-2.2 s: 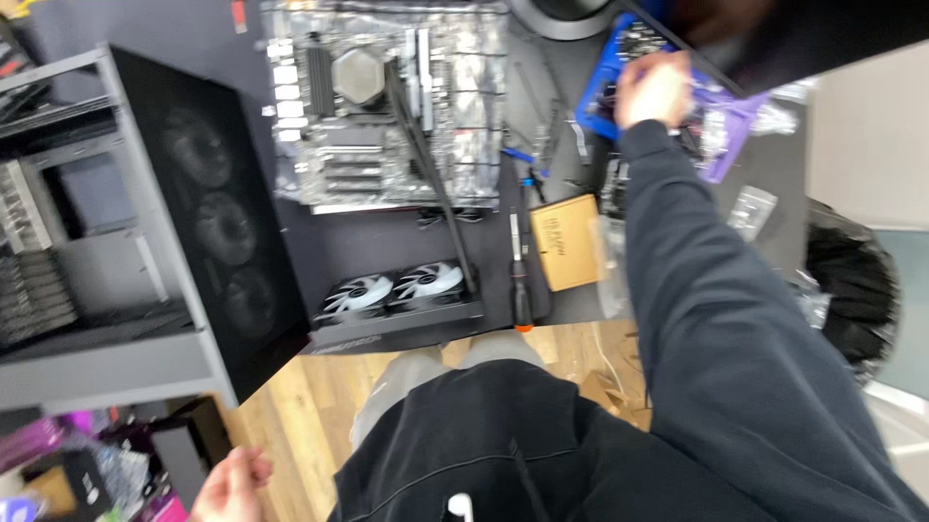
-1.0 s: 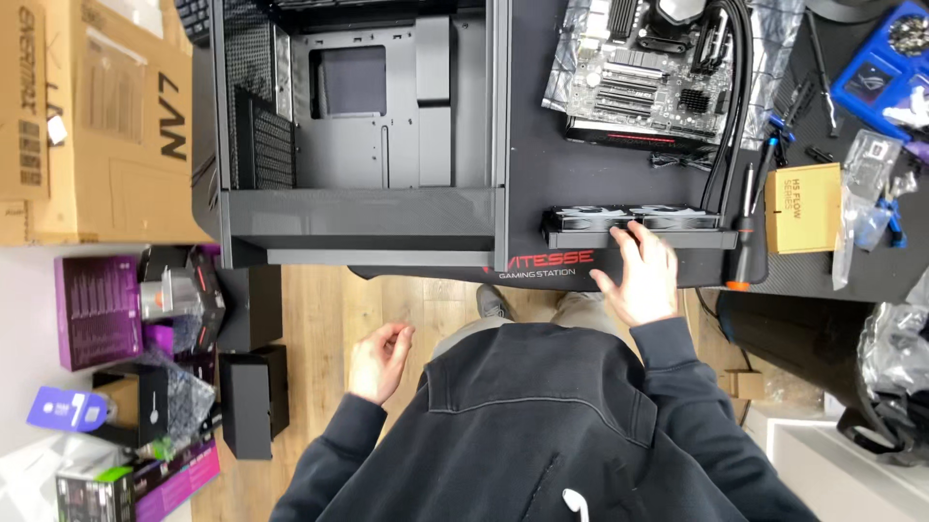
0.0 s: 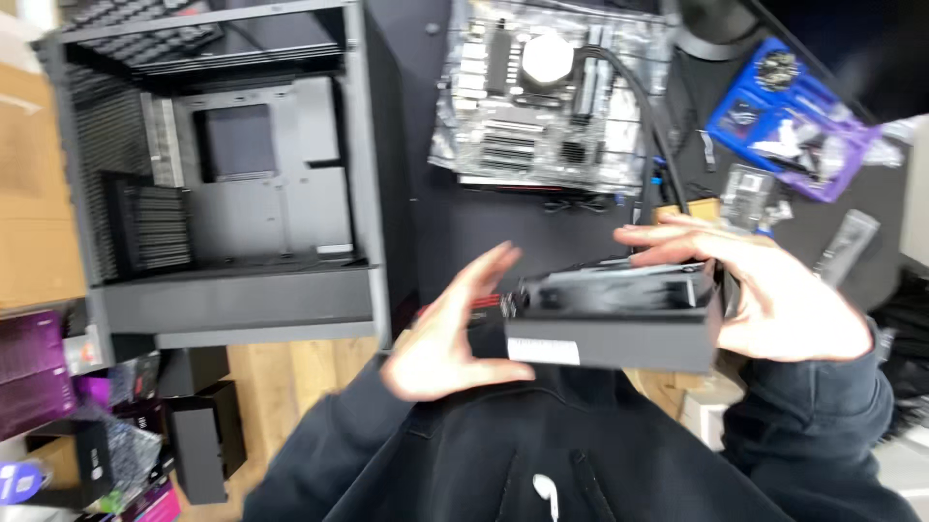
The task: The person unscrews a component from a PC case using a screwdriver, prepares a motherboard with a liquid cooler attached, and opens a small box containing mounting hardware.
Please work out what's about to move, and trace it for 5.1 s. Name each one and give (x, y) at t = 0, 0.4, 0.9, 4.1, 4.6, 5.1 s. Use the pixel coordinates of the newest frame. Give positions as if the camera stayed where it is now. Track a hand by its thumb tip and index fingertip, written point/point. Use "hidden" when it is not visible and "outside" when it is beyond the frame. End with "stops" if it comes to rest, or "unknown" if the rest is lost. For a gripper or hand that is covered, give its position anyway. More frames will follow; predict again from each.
black radiator with two fans: (613, 316) (822, 151) (905, 230) hidden hidden (421, 300)
motherboard with cooler pump: (534, 101) (534, 101) (534, 101) (168, 169) (221, 164) (228, 159)
left hand: (529, 376)/(506, 249) (793, 236)/(711, 218) (689, 94)/(678, 44) (179, 160)/(166, 109) (234, 153)/(207, 106) (237, 146)/(211, 102)
right hand: (678, 331)/(638, 265) (720, 279)/(872, 122) (911, 243)/outside unknown

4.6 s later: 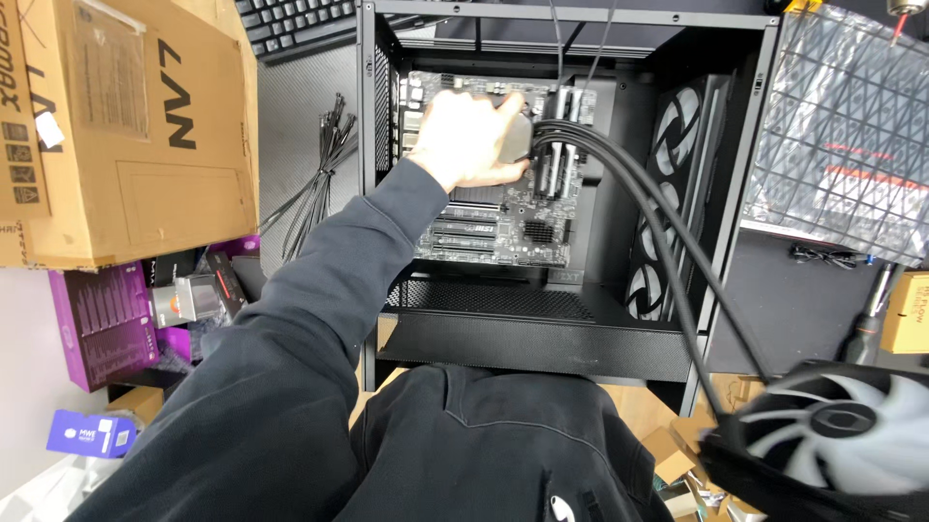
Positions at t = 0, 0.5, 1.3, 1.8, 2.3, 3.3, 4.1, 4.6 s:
black radiator with two fans: hidden (813, 399) (785, 389) (779, 385) (776, 384) (779, 365) stops
motherboard with cooler pump: (491, 171) (474, 157) stops
left hand: (526, 165)/(507, 105) (504, 148)/(481, 91) (498, 153)/(478, 93) (494, 152)/(473, 89) (493, 154)/(470, 97) (489, 157)/(473, 98) (486, 156)/(477, 100) (496, 152)/(472, 91)

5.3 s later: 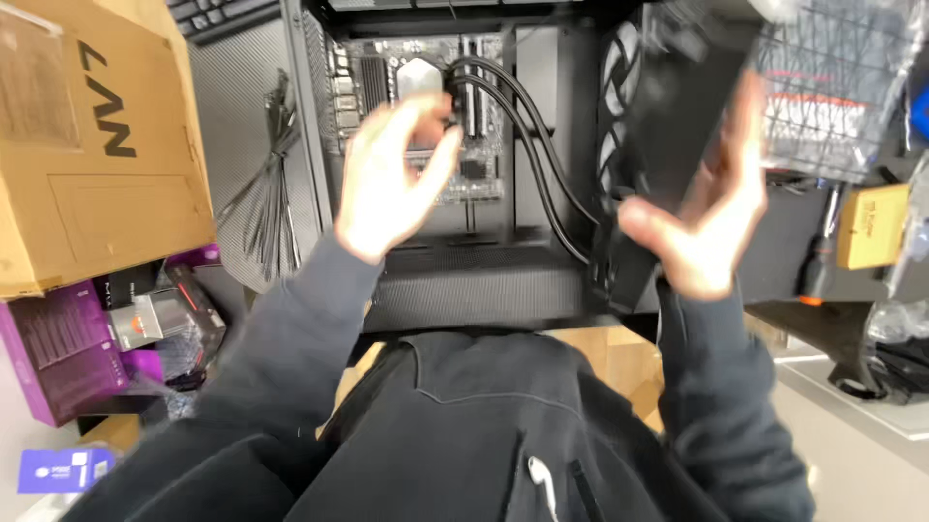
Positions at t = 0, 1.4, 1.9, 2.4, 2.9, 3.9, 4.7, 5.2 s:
black radiator with two fans: (675, 152) (596, 127) (620, 162) stops
small brown cardboard box: (872, 226) (872, 226) (872, 226) (872, 226) (871, 217) outside (919, 365) outside
left hand: (463, 131)/(455, 103) (578, 196)/(565, 182) (586, 271)/(587, 253) (647, 393)/(635, 402) (857, 410)/(846, 423) outside outside/(835, 302) (818, 393)/(837, 352)
right hand: (633, 207)/(749, 91) (578, 158)/(614, 121) (654, 369)/(631, 356) (857, 345)/(865, 343) (835, 248)/(919, 234) outside outside outside

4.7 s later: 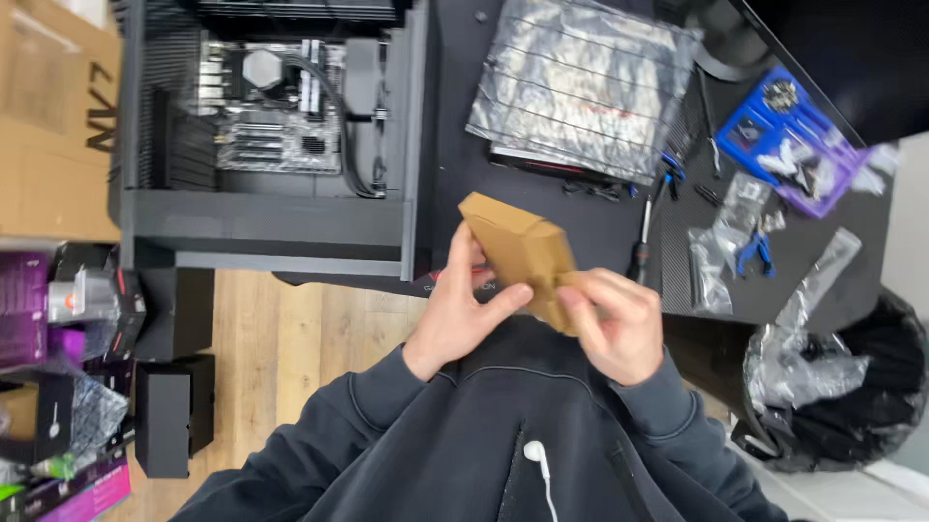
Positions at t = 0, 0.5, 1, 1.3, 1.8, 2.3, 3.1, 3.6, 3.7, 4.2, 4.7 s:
small brown cardboard box: (520, 261) (536, 272) (565, 266) (555, 266) (571, 246) (569, 248) (556, 257) stops
clear plastic bag of screws: hidden (493, 275) (518, 281) (526, 280) (527, 260) (566, 264) (599, 253) (532, 265) (523, 270) (533, 231) (537, 220)
left hand: (530, 283)/(486, 220) (465, 298)/(488, 264) (516, 280)/(514, 252) (524, 276)/(521, 250) (536, 269)/(530, 247) (514, 243)/(524, 247) (530, 246)/(511, 211) (512, 237)/(520, 237) (509, 224)/(512, 221) (529, 194)/(524, 195) (539, 198)/(533, 204)
right hand: (563, 290)/(560, 299) (623, 261)/(618, 285) (652, 236)/(644, 250) (637, 234)/(644, 233) (529, 307)/(557, 245) (575, 281)/(609, 282) (595, 272)/(603, 249) (537, 288)/(539, 265) (526, 281)/(533, 266) (554, 266)/(535, 283) (542, 267)/(544, 258)

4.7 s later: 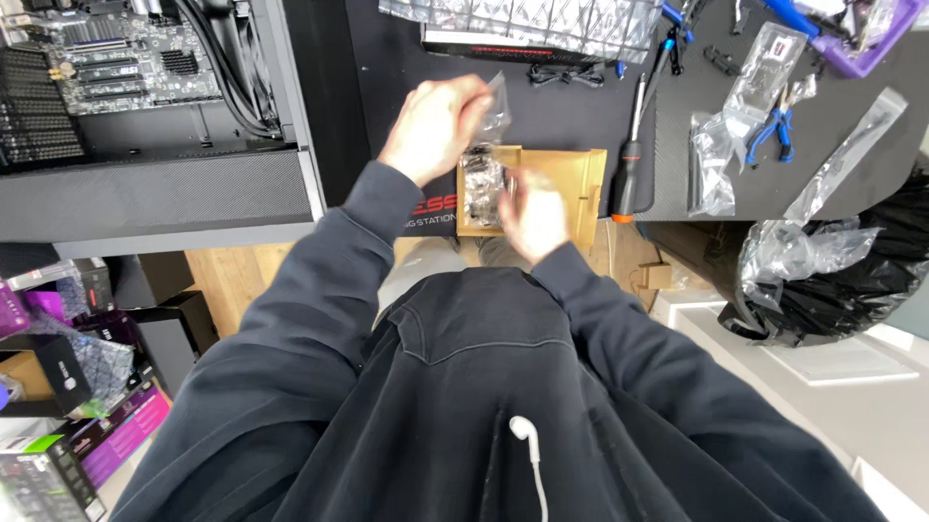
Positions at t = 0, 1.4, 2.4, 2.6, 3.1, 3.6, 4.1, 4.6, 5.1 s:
clear plastic bag of screws: (488, 133) (476, 111) (476, 106) (476, 103) (485, 154) (488, 191) (486, 180) (489, 192) (489, 192)
bunch of small black screws: hidden (458, 80) hidden hidden (479, 82) stops
left hand: (487, 102)/(481, 110) (462, 93)/(461, 103) (459, 99)/(457, 104) (462, 106)/(461, 111) (472, 170)/(472, 164) (475, 203)/(471, 209) (474, 191)/(458, 194) (455, 208)/(450, 201) (466, 249)/(463, 212)
right hand: (506, 187)/(508, 174) (500, 70)/(500, 84) (491, 68)/(491, 85) (493, 65)/(489, 85) (504, 166)/(500, 166) (500, 209)/(502, 198) (495, 203)/(488, 195) (580, 215)/(608, 193) (572, 227)/(574, 227)

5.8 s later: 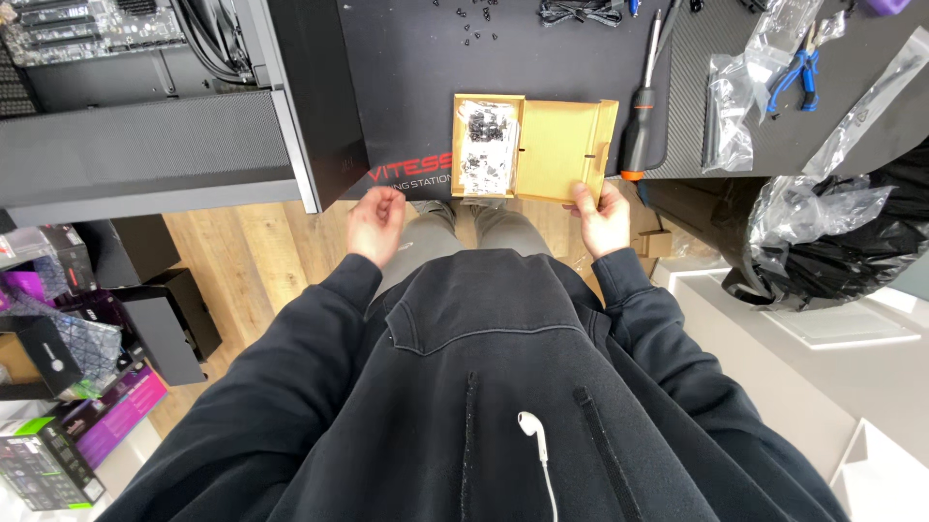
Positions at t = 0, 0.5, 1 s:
left hand: (402, 201)/(402, 201) (339, 315)/(344, 316) (325, 367)/(329, 366)
right hand: (577, 181)/(577, 182) (495, 256)/(491, 254) (327, 266)/(340, 260)

